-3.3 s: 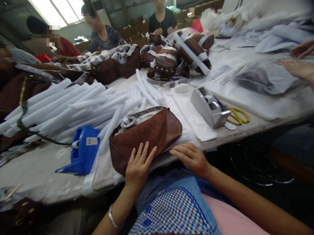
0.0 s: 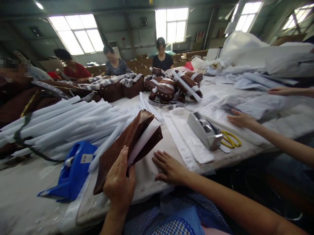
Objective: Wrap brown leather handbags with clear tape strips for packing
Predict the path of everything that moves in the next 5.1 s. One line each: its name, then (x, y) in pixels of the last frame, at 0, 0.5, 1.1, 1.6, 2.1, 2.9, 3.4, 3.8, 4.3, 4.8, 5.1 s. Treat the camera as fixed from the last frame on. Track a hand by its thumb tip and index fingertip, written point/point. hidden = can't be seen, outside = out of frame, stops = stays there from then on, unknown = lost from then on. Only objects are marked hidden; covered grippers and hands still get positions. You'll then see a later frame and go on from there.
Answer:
brown leather handbag: (129, 148) (137, 154) (143, 164) (140, 160) (136, 156) (137, 156) (138, 156) (137, 155) (137, 157) (132, 156) (135, 156)
white translucent wrapping strip: (161, 163) (162, 178) hidden hidden (156, 128) (155, 144) (157, 147) (155, 144) (153, 145) (150, 141) (155, 145)
left hand: (130, 163)/(126, 149) (142, 171)/(148, 161) (147, 188)/(156, 176) (145, 182)/(154, 171) (141, 174)/(149, 164) (154, 172)/(161, 163) (153, 169)/(159, 161) (158, 171)/(163, 161) stops
right hand: (156, 179)/(152, 158) (166, 181)/(159, 177) (153, 135)/(148, 138) (151, 131)/(149, 133) (154, 134)/(152, 134) (165, 159)/(163, 161) (170, 167)/(168, 170) (166, 165)/(161, 165) (147, 142)/(143, 133) (166, 152)/(158, 147) (179, 177)/(170, 173)

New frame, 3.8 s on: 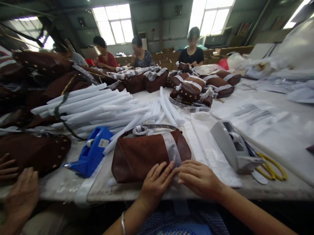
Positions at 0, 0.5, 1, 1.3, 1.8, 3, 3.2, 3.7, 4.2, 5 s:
brown leather handbag: (150, 155) (149, 156) (144, 154) (147, 156) (150, 155) (148, 156) (147, 156) (147, 156) (145, 158) (142, 159)
piece of clear tape: hidden hidden hidden hidden hidden hidden hidden hidden (255, 152) (259, 173)
left hand: (170, 179)/(177, 170) (168, 176)/(175, 168) (166, 176)/(174, 168) (168, 178)/(176, 169) (167, 178)/(177, 170) (167, 178)/(174, 172) (165, 177)/(173, 171) (166, 174)/(177, 165) (163, 176)/(176, 163) (161, 176)/(175, 164)
right hand: (180, 177)/(175, 176) (162, 144)/(159, 133) (181, 161)/(173, 153) (192, 194)/(183, 186) (186, 201)/(176, 197) (177, 159)/(174, 160) (172, 157)/(172, 157) (172, 149)/(174, 147) (255, 148)/(253, 148) (270, 176)/(259, 173)

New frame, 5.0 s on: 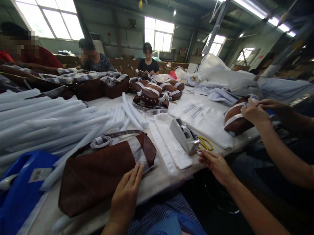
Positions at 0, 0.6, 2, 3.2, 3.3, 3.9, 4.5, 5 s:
brown leather handbag: (105, 173) (107, 171) (113, 167) (119, 163) (118, 163) (112, 154) (112, 156) (109, 152)
white translucent wrapping strip: (138, 153) (137, 154) (136, 154) (139, 155) (138, 154) (127, 141) (132, 140) (127, 134)
piece of clear tape: (199, 150) (192, 158) (135, 140) (139, 156) (139, 155) (128, 143) (133, 141) (127, 134)
left hand: (130, 183)/(143, 165) (130, 180)/(140, 162) (131, 179)/(139, 164) (88, 210)/(103, 191) (89, 207)/(102, 189) (95, 202)/(97, 188) (104, 197)/(102, 185) (91, 195)/(92, 181)
right hand: (203, 150)/(199, 151) (200, 159)/(192, 160) (133, 135)/(138, 131) (144, 190)/(136, 183) (137, 195)/(133, 187) (120, 195)/(116, 175) (117, 199)/(115, 171) (167, 161)/(166, 154)

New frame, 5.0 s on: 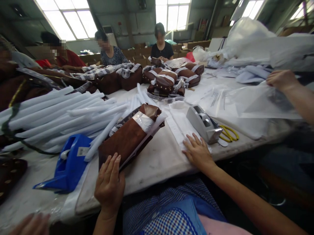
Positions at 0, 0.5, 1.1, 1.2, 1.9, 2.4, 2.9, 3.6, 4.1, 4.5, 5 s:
brown leather handbag: (130, 137) (128, 135) (125, 132) (121, 131) (158, 145) (160, 159) (159, 159) (161, 157) (159, 152) (160, 149) (161, 145)
white translucent wrapping strip: (144, 121) (140, 118) (131, 114) (125, 112) (177, 135) (182, 155) (179, 152) (180, 149) (175, 139) (177, 141) (178, 138)
white translucent wrapping strip: (177, 134) (168, 134) (157, 135) (151, 140) (134, 120) (136, 122) (134, 123) (123, 128) (117, 157) (134, 164) (141, 156)
left hand: (119, 169)/(119, 158) (117, 167)/(115, 156) (114, 163)/(106, 154) (111, 162)/(98, 154) (136, 179)/(143, 173) (143, 193)/(152, 185) (143, 192)/(151, 185) (147, 191)/(155, 183) (145, 185)/(153, 177) (145, 184)/(147, 175) (143, 173)/(146, 167)
right hand: (184, 148)/(183, 142) (175, 155)/(171, 156) (152, 166)/(154, 147) (152, 186)/(148, 162) (157, 183)/(148, 181) (158, 133)/(150, 134) (156, 134)/(154, 134) (117, 116)/(117, 116) (134, 163)/(128, 165) (149, 179)/(139, 181) (156, 175)/(148, 177)

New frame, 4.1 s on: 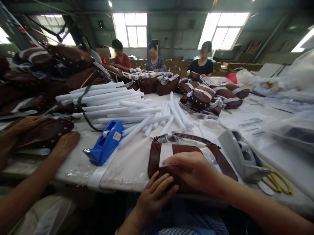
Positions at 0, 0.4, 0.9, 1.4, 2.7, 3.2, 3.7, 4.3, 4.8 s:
brown leather handbag: (189, 164) (190, 162) (191, 158) stops
white translucent wrapping strip: (166, 154) (168, 165) (172, 161) (174, 158) (173, 159) (174, 158) (173, 158) stops
left hand: (167, 191)/(178, 188) (168, 190)/(172, 183) (166, 179)/(172, 174) (168, 172)/(179, 167) (167, 182)/(176, 177) (167, 181)/(176, 175) (167, 182)/(176, 177) (166, 185)/(175, 180) (167, 185)/(173, 181)
right hand: (171, 166)/(165, 165) (177, 188)/(169, 185) (182, 188)/(174, 185) (198, 212)/(187, 201) (185, 209)/(177, 207) (185, 219)/(178, 213) (189, 214)/(180, 210) (188, 184)/(178, 179) (182, 170)/(175, 167)

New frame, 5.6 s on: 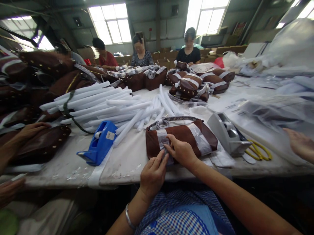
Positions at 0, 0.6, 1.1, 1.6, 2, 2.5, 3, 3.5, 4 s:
brown leather handbag: (180, 140) (177, 141) (177, 142) (178, 142) (177, 143) (176, 145) (177, 144) (179, 139) (179, 140)
white translucent wrapping strip: (200, 138) (201, 137) (200, 137) (202, 138) (200, 138) (199, 146) (199, 144) (197, 136) (198, 136)
white translucent wrapping strip: (163, 142) (166, 144) (166, 144) (166, 145) (165, 146) (165, 149) (165, 150) (163, 137) (164, 146)
piece of clear tape: hidden (244, 136) (253, 139) (249, 158) (215, 160) (161, 145) (161, 140) (163, 140) (164, 145)
left hand: (162, 164)/(168, 153) (164, 161)/(168, 148) (164, 161)/(169, 148) (163, 161)/(168, 147) (161, 160)/(159, 143) (160, 161)/(155, 142) (160, 161)/(157, 142) (166, 158)/(169, 145) (155, 142)/(142, 134)
right hand: (166, 145)/(166, 138) (244, 134)/(244, 135) (262, 138)/(259, 138) (252, 157)/(250, 157) (223, 165)/(217, 165) (166, 151)/(167, 149) (163, 137)/(163, 130) (174, 166)/(167, 151) (201, 127)/(205, 122)

